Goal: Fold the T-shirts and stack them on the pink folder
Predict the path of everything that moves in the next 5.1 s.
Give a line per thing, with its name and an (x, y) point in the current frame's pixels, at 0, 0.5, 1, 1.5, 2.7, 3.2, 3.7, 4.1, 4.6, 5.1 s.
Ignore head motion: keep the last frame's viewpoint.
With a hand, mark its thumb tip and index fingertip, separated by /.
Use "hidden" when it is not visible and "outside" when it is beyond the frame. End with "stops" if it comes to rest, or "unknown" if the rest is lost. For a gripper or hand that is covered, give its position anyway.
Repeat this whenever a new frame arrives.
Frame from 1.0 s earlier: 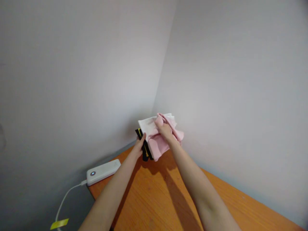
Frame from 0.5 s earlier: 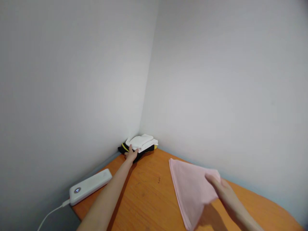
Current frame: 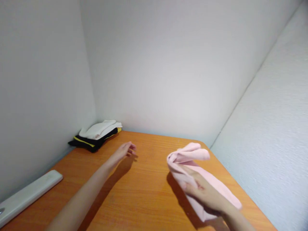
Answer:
pink T-shirt: (202, 178) (181, 223) (164, 209) (158, 210) outside outside hidden (161, 188) (159, 179) (159, 175)
left hand: (131, 143)/(131, 147) (170, 191)/(172, 186) (142, 179)/(139, 165) (179, 219)/(176, 201) unknown
right hand: (185, 186)/(177, 177) (170, 192)/(167, 188) (193, 201)/(184, 188) (185, 211)/(184, 215) unknown

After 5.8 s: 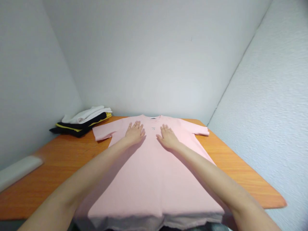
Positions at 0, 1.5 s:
left hand: (144, 132)/(143, 126) (123, 174)/(119, 158)
right hand: (157, 135)/(161, 127) (200, 179)/(200, 162)

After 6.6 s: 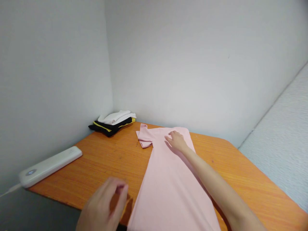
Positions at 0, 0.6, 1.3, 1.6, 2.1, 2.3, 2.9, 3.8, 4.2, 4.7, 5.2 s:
pink T-shirt: (168, 180) (170, 172) (167, 172) (169, 180) (172, 190) (172, 190) (179, 179) (169, 175) (168, 175) (166, 168) (171, 173)
right hand: (167, 138)/(169, 136) (161, 140)/(161, 141) (161, 140)/(166, 134) (161, 139)/(165, 133) (177, 154)/(178, 146) (179, 156)/(180, 146) (184, 172)/(183, 157) (183, 170)/(182, 157) (161, 143)/(165, 135) unknown

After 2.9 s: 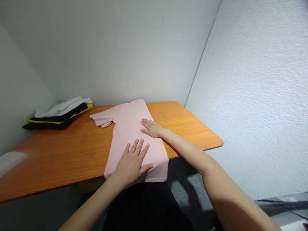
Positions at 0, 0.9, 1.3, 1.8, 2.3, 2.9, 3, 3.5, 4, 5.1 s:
pink T-shirt: (136, 136) (132, 138) (132, 139) (133, 136) (134, 137) (136, 138) (136, 138) (136, 140) (137, 141) (136, 146)
right hand: (140, 131)/(141, 122) (139, 131)/(140, 123) (120, 117)/(124, 110) unknown

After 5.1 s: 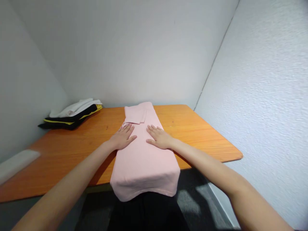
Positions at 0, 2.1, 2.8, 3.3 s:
pink T-shirt: (143, 151) (143, 192) (143, 150) (141, 155)
left hand: (136, 137)/(134, 127) (100, 155)/(106, 149) (123, 124)/(121, 128) (128, 127)/(123, 130)
right hand: (146, 141)/(147, 129) (191, 149)/(183, 143) (158, 120)/(162, 124) (163, 149)/(168, 146)

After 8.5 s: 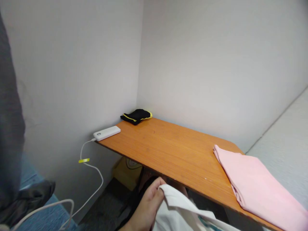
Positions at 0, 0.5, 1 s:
white T-shirt: (185, 214) (165, 193) (189, 148)
left hand: (165, 185)/(165, 194) (128, 163)/(131, 164) (158, 80)/(153, 81)

